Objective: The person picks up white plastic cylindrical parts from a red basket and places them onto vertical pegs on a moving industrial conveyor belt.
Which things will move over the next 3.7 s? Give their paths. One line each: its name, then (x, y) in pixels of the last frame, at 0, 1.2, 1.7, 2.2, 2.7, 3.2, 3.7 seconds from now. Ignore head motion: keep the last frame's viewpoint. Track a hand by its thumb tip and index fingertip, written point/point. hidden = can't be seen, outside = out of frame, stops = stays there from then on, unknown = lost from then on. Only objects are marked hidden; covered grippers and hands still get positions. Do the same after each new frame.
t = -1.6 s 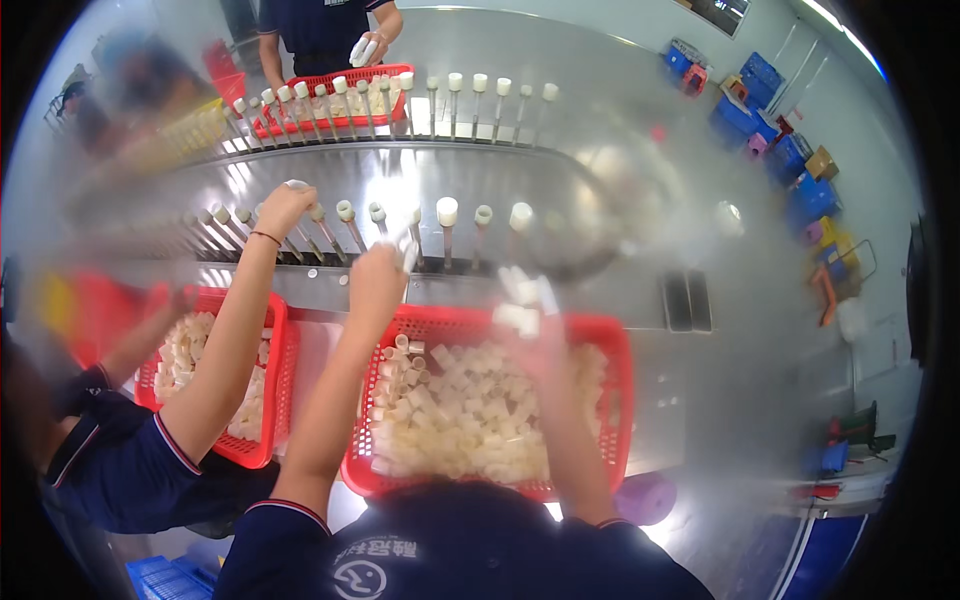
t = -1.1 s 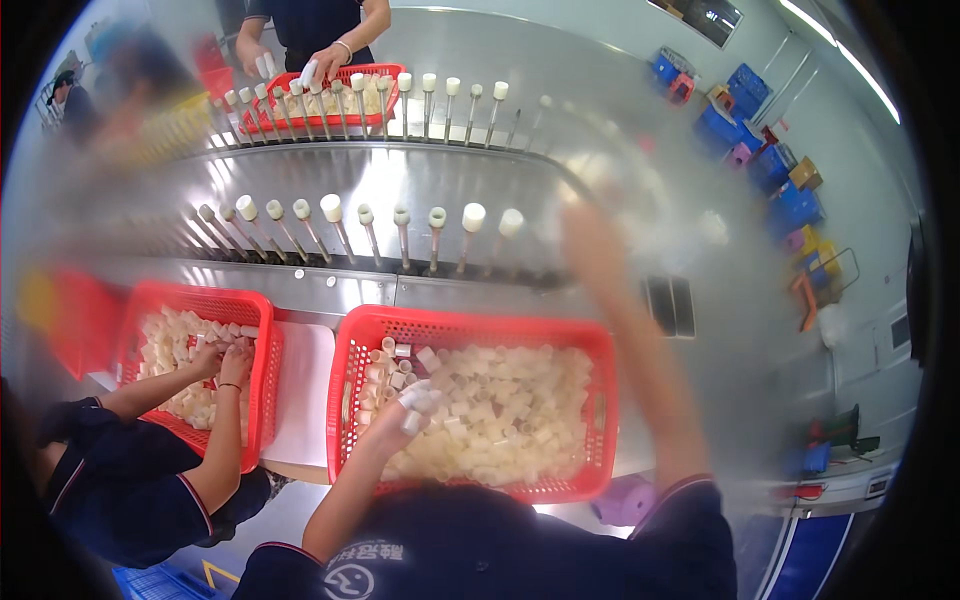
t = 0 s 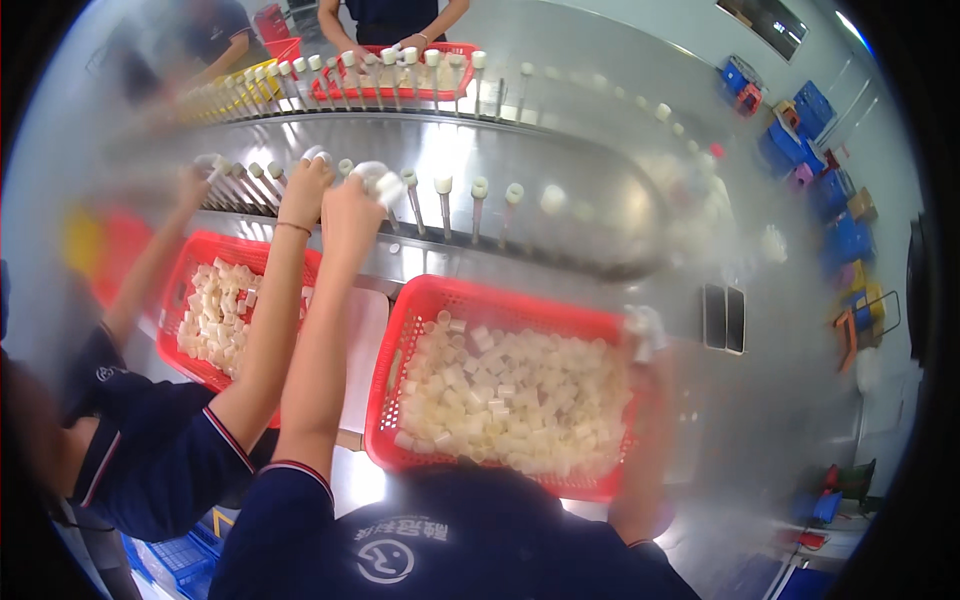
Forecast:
handful of white plastic caps: (638, 336) (630, 308) (544, 300) (535, 188) hidden hidden hidden
handful of white plastic caps: (384, 186) (388, 318) (407, 159) (447, 285) hidden hidden hidden
left hand: (394, 189)/(375, 180) (385, 323)/(404, 298) (424, 172)/(411, 160) (453, 291)/(455, 276) (474, 363)/(479, 349) (479, 401)/(481, 392) (494, 404)/(497, 396)
right hand: (653, 312)/(636, 307) (635, 276)/(628, 276) (531, 316)/(549, 288) (531, 189)/(531, 175) (540, 223)/(543, 194) (518, 589)/(488, 551) outside/(725, 579)

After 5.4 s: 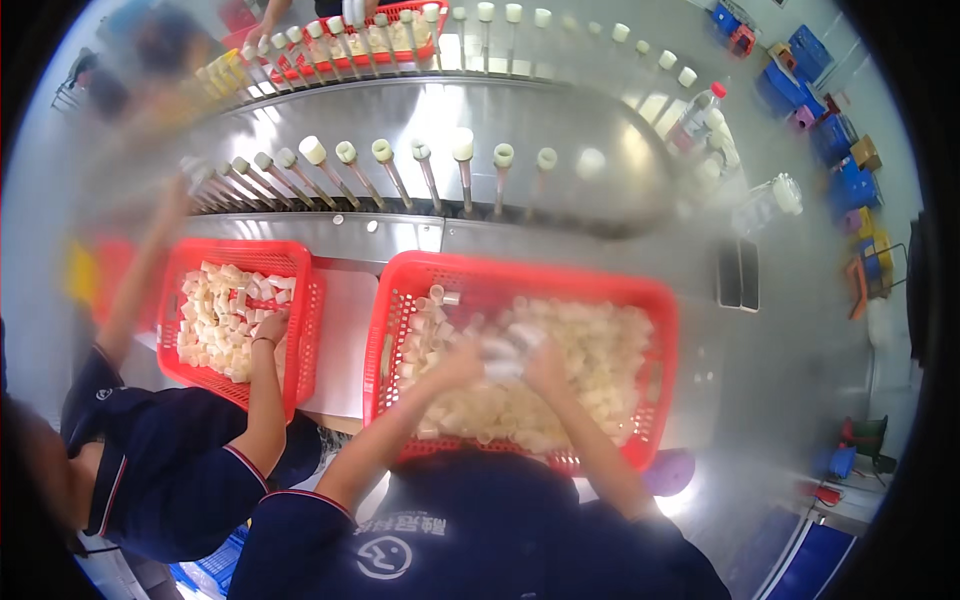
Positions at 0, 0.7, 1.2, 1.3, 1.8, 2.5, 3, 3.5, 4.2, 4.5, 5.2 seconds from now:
handful of white plastic caps: (495, 357) (449, 341) (471, 348) (470, 353) (422, 157) (509, 248) (441, 356) (439, 384) (404, 351) (356, 313) (402, 181)
handful of white plastic caps: hidden hidden (523, 343) (520, 341) (545, 337) (603, 206) (673, 221) (691, 224) (606, 364) (502, 469) (496, 489)
left hand: (506, 368)/(506, 354) (451, 346)/(457, 334) (476, 362)/(480, 342) (479, 364)/(480, 334) (424, 148)/(429, 144) (522, 225)/(520, 222) (446, 332)/(464, 334) (445, 359)/(459, 363) (410, 367)/(415, 332) (341, 260)/(363, 254) (399, 194)/(392, 182)
right hand: (506, 357)/(514, 333) (513, 355)/(505, 344) (529, 349)/(523, 316) (523, 353)/(520, 319) (550, 336)/(541, 319) (608, 183)/(590, 189) (679, 201)/(665, 203) (707, 197)/(694, 195) (612, 346)/(604, 346) (493, 464)/(490, 454) (494, 501)/(483, 477)

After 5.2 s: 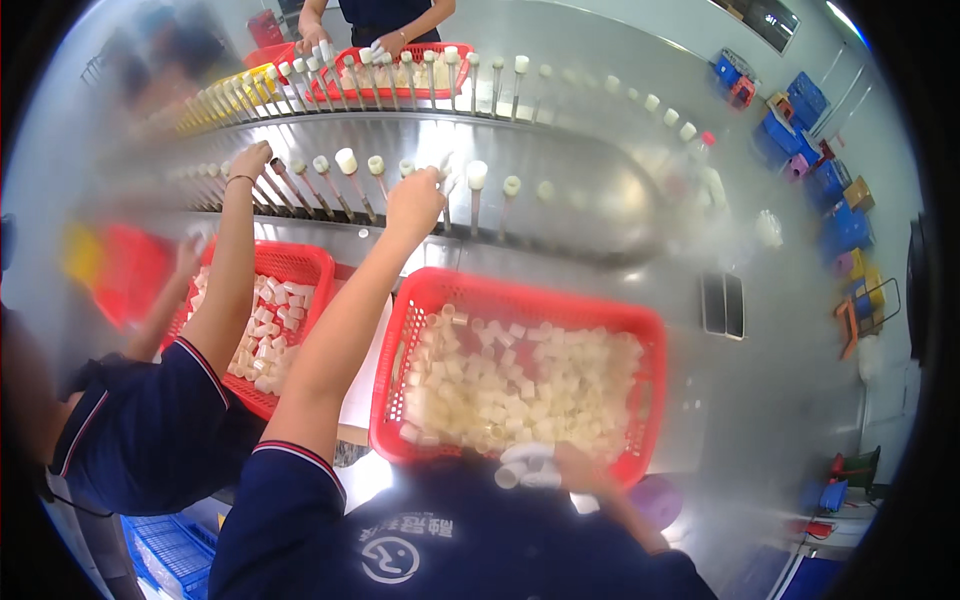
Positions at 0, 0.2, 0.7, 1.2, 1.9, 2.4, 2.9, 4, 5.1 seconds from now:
handful of white plastic caps: (441, 180) (444, 220) (428, 373) (428, 371) (404, 162) (477, 172) hidden hidden hidden
handful of white plastic caps: (519, 471) (524, 464) (534, 267) (575, 188) hidden hidden hidden hidden hidden
handful of white plastic caps: hidden hidden hidden hidden hidden (529, 267) (536, 201) (590, 214) (587, 239)
handful of white plastic caps: hidden hidden hidden hidden hidden hidden hidden (432, 321) (472, 200)
left hand: (437, 192)/(432, 181) (451, 230)/(438, 213) (438, 376)/(441, 358) (435, 380)/(437, 356) (418, 178)/(415, 154) (472, 185)/(473, 181) (462, 383)/(465, 375) (436, 336)/(432, 312) (480, 213)/(475, 187)
right hand: (518, 482)/(505, 460) (520, 481)/(504, 452) (520, 272)/(520, 250) (573, 195)/(573, 177) (479, 272)/(478, 273) (520, 278)/(523, 255) (519, 200)/(531, 185) (575, 207)/(583, 189) (573, 244)/(582, 222)

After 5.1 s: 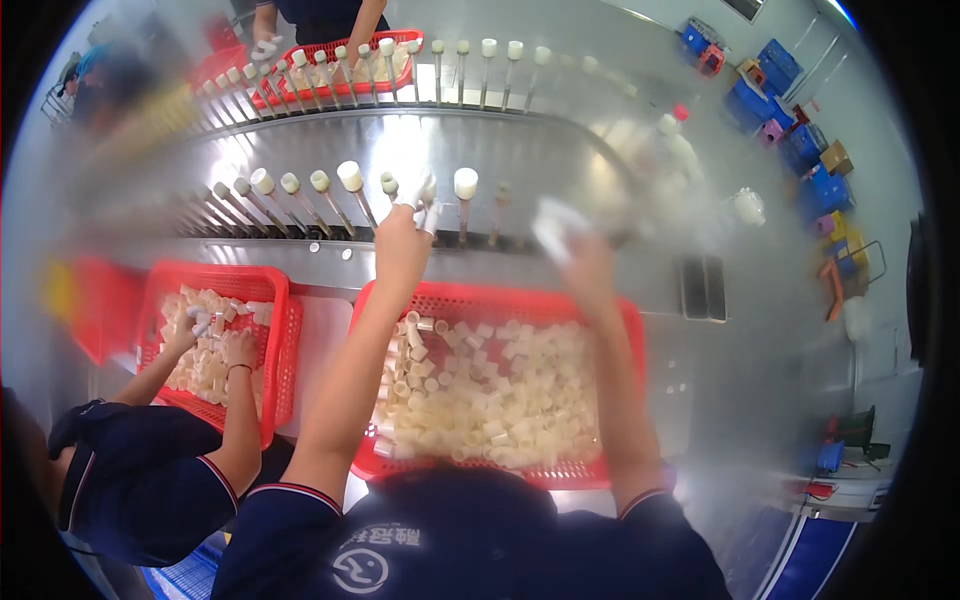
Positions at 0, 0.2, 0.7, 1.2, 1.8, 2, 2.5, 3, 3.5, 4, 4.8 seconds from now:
handful of white plastic caps: (555, 229) (542, 182) hidden hidden hidden hidden hidden hidden hidden hidden hidden
handful of white plastic caps: (420, 195) (432, 250) hidden hidden hidden hidden hidden hidden hidden hidden hidden
handful of white plastic caps: hidden hidden hidden hidden (440, 375) (445, 382) (454, 458) (461, 448) (455, 449) (340, 169) (406, 336)
handful of white plastic caps: hidden hidden hidden hidden (523, 374) (513, 378) (536, 302) (544, 190) (620, 205) (554, 320) (575, 167)
left hand: (430, 209)/(421, 181) (443, 261)/(438, 237) (417, 387)/(406, 382) (450, 433)/(448, 405) (442, 372)/(449, 360) (435, 365)/(455, 358) (454, 472)/(469, 469) (464, 463)/(470, 450) (462, 461)/(467, 444) (347, 190)/(342, 180) (418, 346)/(422, 319)
right hand: (539, 236)/(547, 210) (538, 195)/(539, 175) (541, 407)/(544, 381) (507, 418)/(508, 406) (524, 359)/(514, 350) (524, 361)/(511, 345) (533, 283)/(535, 260) (544, 194)/(552, 170) (614, 211)/(627, 195) (540, 315)/(545, 292) (554, 200)/(548, 180)

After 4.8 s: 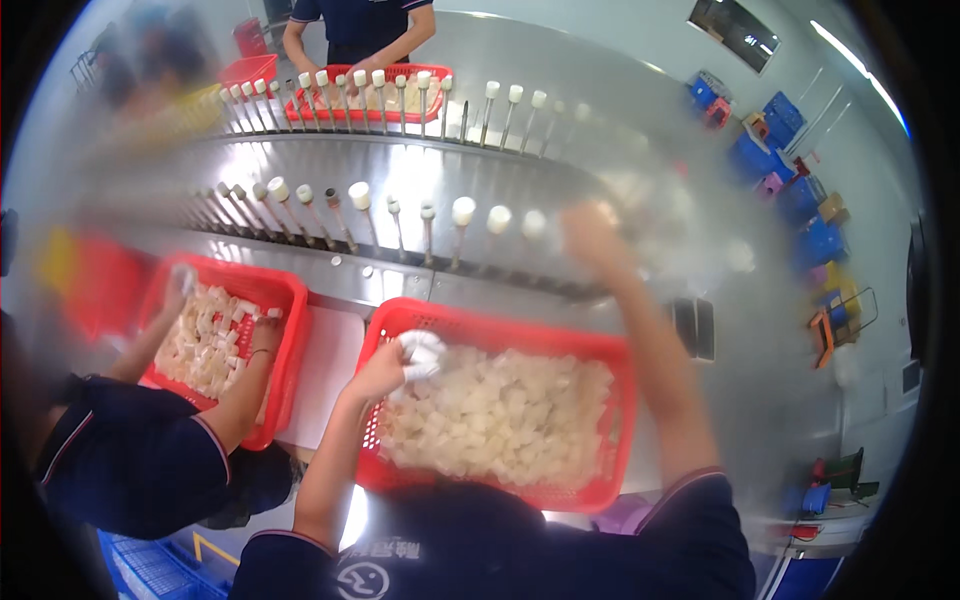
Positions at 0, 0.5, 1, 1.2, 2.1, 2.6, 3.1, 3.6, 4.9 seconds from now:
handful of white plastic caps: (423, 357) (389, 256) (439, 207) (446, 199) (454, 405) (431, 347) (389, 246) (473, 206) hidden
handful of white plastic caps: (588, 217) (612, 379) (638, 406) (642, 400) (560, 246) (589, 221) hidden hidden hidden
left hand: (434, 367)/(438, 343) (407, 266)/(404, 243) (457, 221)/(446, 193) (471, 205)/(447, 177) (451, 387)/(459, 378) (441, 362)/(437, 336) (403, 253)/(391, 234) (479, 225)/(477, 209) (499, 366)/(514, 361)
right hand: (567, 246)/(563, 227) (617, 366)/(610, 359) (631, 401)/(637, 402) (636, 399)/(644, 397) (549, 260)/(555, 239) (585, 253)/(580, 235) (475, 421)/(459, 403) (495, 419)/(494, 411) (574, 366)/(552, 360)

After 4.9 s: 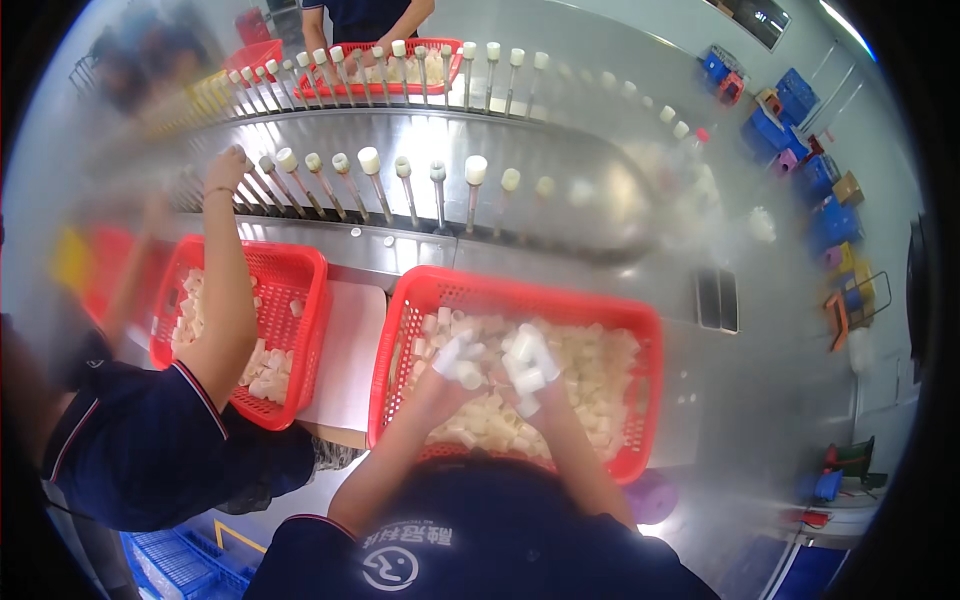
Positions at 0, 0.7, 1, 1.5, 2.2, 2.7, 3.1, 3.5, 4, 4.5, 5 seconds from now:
handful of white plastic caps: (466, 367) (448, 457) (434, 423) (499, 161) (468, 278) (459, 159) (573, 170) (612, 188) (722, 308) hidden hidden
handful of white plastic caps: (523, 364) (566, 349) (562, 324) (555, 187) (658, 234) (806, 468) (703, 407) (807, 404) (700, 387) (636, 378) (625, 366)
left hand: (457, 343)/(479, 337) (465, 470)/(472, 453) (445, 428)/(445, 402) (514, 181)/(502, 174) (451, 257)/(478, 258) (483, 170)/(460, 160) (580, 192)/(565, 179) (618, 205)/(602, 194) (735, 338)/(748, 293) (850, 472)/(885, 413) (869, 397)/(899, 287)
right hand: (541, 345)/(516, 337) (574, 328)/(561, 320) (576, 308)/(564, 292) (558, 195)/(553, 185) (643, 230)/(646, 214) (827, 474)/(818, 494) (730, 441)/(731, 424) (807, 397)/(809, 407) (692, 394)/(692, 383) (600, 386)/(595, 372) (616, 341)/(606, 334)

